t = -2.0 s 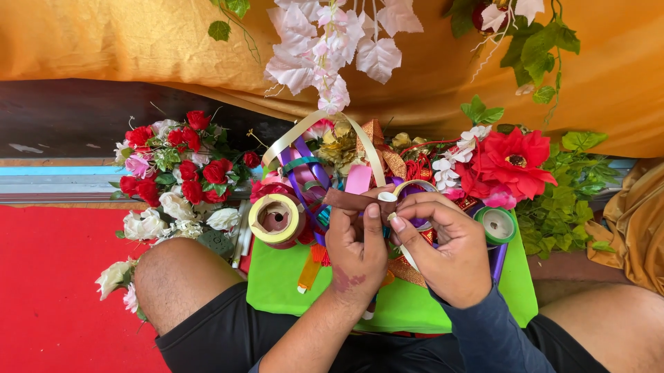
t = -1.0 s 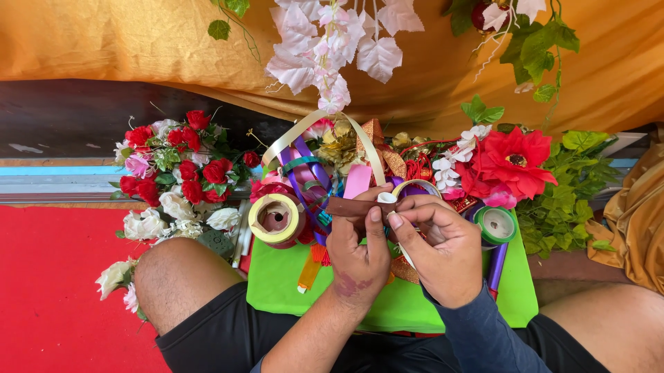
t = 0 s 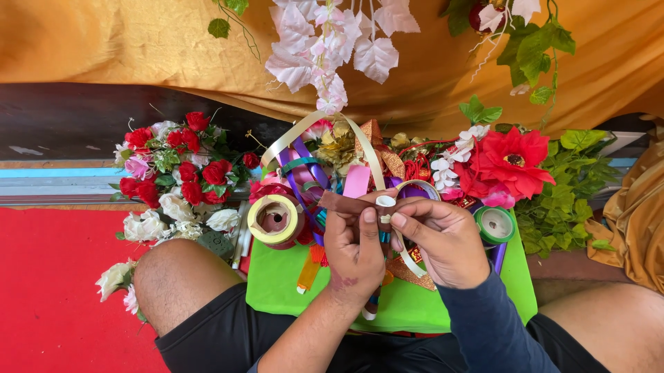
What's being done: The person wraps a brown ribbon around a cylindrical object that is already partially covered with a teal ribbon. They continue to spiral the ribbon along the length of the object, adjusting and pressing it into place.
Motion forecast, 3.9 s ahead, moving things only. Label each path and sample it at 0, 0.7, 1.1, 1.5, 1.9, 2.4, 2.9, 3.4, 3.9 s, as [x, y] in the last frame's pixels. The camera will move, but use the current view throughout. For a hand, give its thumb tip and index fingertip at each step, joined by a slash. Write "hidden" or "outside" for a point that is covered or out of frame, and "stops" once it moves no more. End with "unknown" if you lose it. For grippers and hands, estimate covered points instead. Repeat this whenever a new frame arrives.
tube with teal and brown spiral stripes: [384, 236] [374, 246] [386, 232] [392, 221] [394, 221] [391, 232] [390, 236] [394, 225] [407, 232]
brown ribbon: [351, 205] [335, 200] [357, 201] [363, 204] [367, 208] [363, 202] [363, 202] [374, 195] [390, 202]
left hand: [365, 207]/[380, 197] [352, 204]/[355, 195] [370, 203]/[381, 196] [378, 205]/[387, 193] [381, 209]/[391, 192] [373, 205]/[385, 199] [375, 205]/[386, 202] [386, 207]/[394, 210] [397, 218]/[403, 222]
right hand: [392, 219]/[395, 218] [385, 232]/[382, 214] [396, 220]/[397, 199] [395, 219]/[400, 197] [396, 221]/[403, 197] [397, 222]/[399, 201] [397, 221]/[398, 200] [429, 208]/[426, 189] [416, 228]/[418, 215]

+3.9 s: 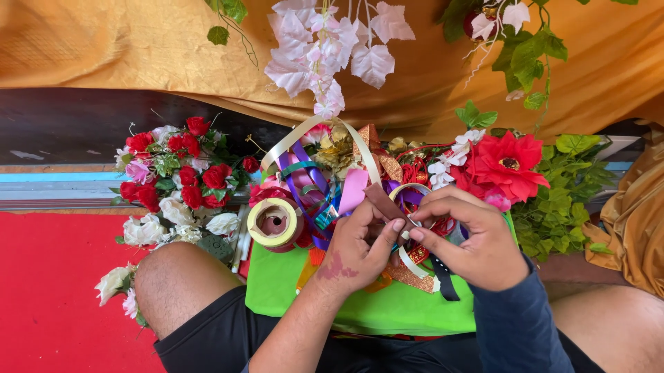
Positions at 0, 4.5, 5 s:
tube with teal and brown spiral stripes: [403, 234] [364, 221] [370, 222]
brown ribbon: [386, 205] [344, 190] [353, 189]
left hand: [393, 221]/[399, 224] [356, 202]/[361, 205] [366, 203]/[368, 202]

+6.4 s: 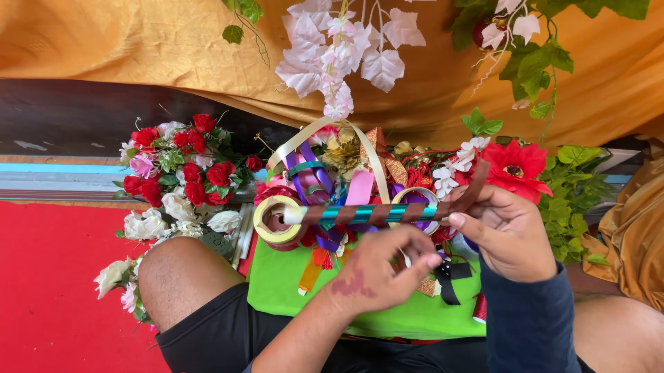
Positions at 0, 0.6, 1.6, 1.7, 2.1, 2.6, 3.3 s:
tube with teal and brown spiral stripes: [365, 214] [335, 177] [337, 177] [338, 175] [342, 178] [338, 191] [333, 175]
brown ribbon: [456, 203] [386, 203] [390, 208] [405, 219] [411, 223] [414, 227] [407, 217]
left hand: [436, 258]/[436, 250] [392, 215]/[391, 206] [397, 213]/[391, 193] [393, 212]/[390, 193] [401, 218]/[398, 198] [406, 228]/[403, 202] [392, 211]/[382, 195]
right hand: [450, 219]/[455, 201] [416, 216]/[420, 207] [412, 214]/[415, 211] [419, 211]/[419, 210] [425, 213]/[428, 215] [418, 213]/[419, 216] [419, 212]/[421, 207]

